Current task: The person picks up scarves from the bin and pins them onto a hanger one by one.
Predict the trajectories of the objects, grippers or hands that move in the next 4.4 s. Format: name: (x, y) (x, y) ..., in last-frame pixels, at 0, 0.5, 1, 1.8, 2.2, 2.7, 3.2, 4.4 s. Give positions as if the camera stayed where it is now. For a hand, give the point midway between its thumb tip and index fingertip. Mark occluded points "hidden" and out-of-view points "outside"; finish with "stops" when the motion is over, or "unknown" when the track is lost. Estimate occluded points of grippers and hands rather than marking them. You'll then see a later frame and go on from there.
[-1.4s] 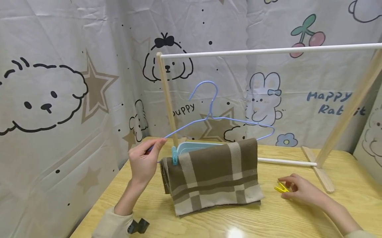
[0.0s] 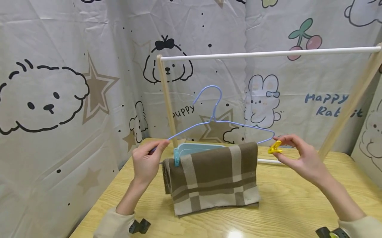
blue wire hanger: (213, 121) (215, 122) (215, 123) (222, 125) (219, 124) (220, 124) (226, 126) (252, 117)
brown plaid scarf: (213, 178) (214, 179) (214, 181) (214, 182) (216, 183) (220, 180) (228, 188) (245, 182)
yellow clothespin: (275, 148) (260, 138) (253, 140) (253, 151) (255, 151) (259, 148) (267, 156) (290, 157)
light blue clothespin: (177, 157) (178, 159) (178, 159) (181, 158) (180, 159) (181, 157) (185, 158) (205, 140)
right hand: (272, 148) (260, 138) (251, 140) (251, 148) (250, 145) (265, 136) (273, 138) (300, 140)

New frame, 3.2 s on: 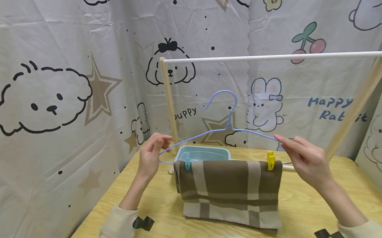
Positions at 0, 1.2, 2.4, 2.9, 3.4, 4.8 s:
blue wire hanger: (229, 129) (255, 120) (288, 85) (298, 81) (308, 77) hidden
brown plaid scarf: (230, 192) (248, 186) (269, 164) (283, 157) (296, 150) hidden
yellow clothespin: (271, 161) (294, 162) (328, 140) (337, 134) (346, 128) hidden
light blue clothespin: (187, 161) (208, 143) (228, 115) (244, 108) (259, 102) hidden
left hand: (169, 139) (175, 147) (179, 149) (178, 150) (178, 150) (177, 142)
right hand: (277, 142) (305, 144) (349, 116) unknown

